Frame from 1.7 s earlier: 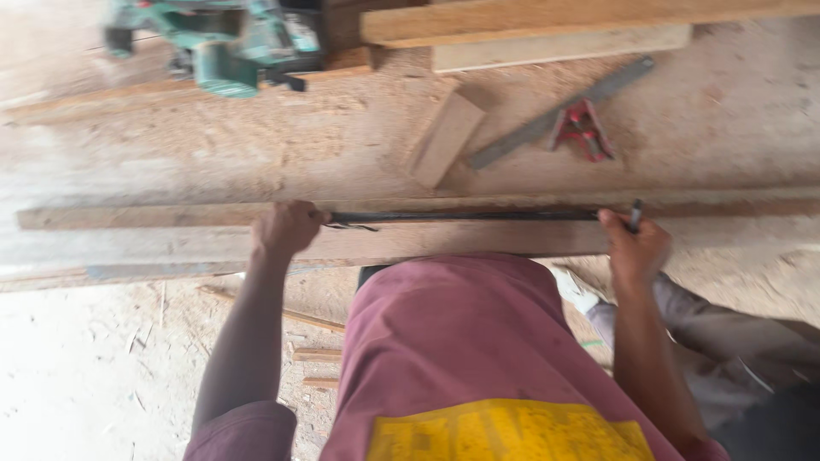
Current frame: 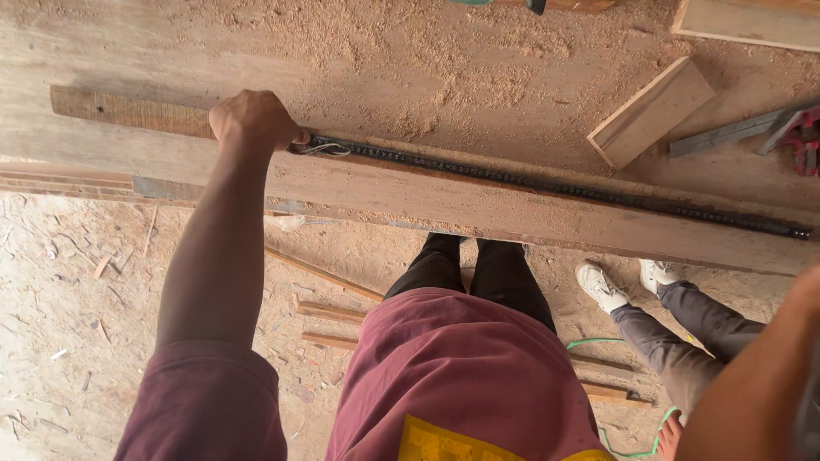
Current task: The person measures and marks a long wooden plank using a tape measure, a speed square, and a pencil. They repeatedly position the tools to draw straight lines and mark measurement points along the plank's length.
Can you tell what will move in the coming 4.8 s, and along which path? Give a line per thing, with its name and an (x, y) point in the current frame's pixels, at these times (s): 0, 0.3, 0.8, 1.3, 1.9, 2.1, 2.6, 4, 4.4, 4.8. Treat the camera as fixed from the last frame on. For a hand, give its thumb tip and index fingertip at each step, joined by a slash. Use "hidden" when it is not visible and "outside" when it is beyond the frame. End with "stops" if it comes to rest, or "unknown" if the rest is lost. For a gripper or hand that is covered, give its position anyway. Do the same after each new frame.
orange tape measure with black blade: (512, 178) (435, 161) (401, 160) (413, 163) (412, 162) (412, 162) (414, 163) (532, 221) (419, 105) (420, 94)
gray pen with black end: hidden (525, 172) (500, 159) (506, 155) (506, 152) (505, 152) (513, 137) (581, 238) outside (794, 174)
left hand: (311, 139)/(274, 145) (314, 138)/(282, 136) (311, 139)/(284, 137) (308, 142)/(287, 147) (309, 141)/(281, 147) (310, 142)/(281, 146) (308, 139)/(285, 141) (515, 225)/(510, 196) (439, 99)/(426, 96) (443, 103)/(425, 62)

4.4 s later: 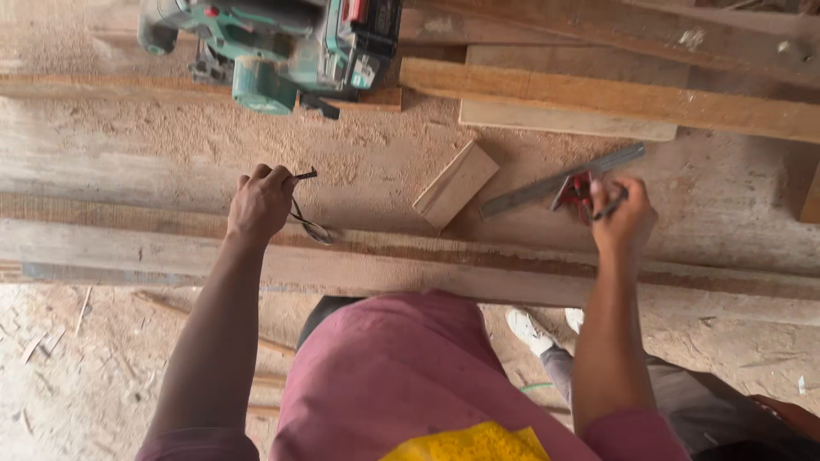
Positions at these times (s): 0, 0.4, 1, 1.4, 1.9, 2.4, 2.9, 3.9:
gray pen with black end: (610, 207) (589, 224) (483, 304) (289, 374) (295, 378) (285, 388) (303, 362) (348, 318)
combination square with red head: (573, 187) (572, 185) (414, 260) (207, 316) (176, 344) (181, 326) (219, 290) (316, 285)
left hand: (296, 180)/(289, 177) (307, 182)/(286, 150) (307, 253)/(307, 250) (232, 305)/(240, 281) (190, 334)/(205, 318) (183, 347)/(157, 303) (231, 316)/(202, 267) (299, 274)/(307, 266)
right hand: (586, 181)/(608, 175) (570, 205)/(595, 200) (440, 280)/(467, 276) (254, 346)/(278, 342) (249, 345)/(263, 347) (258, 342)/(266, 340) (271, 337)/(272, 327) (323, 299)/(329, 286)

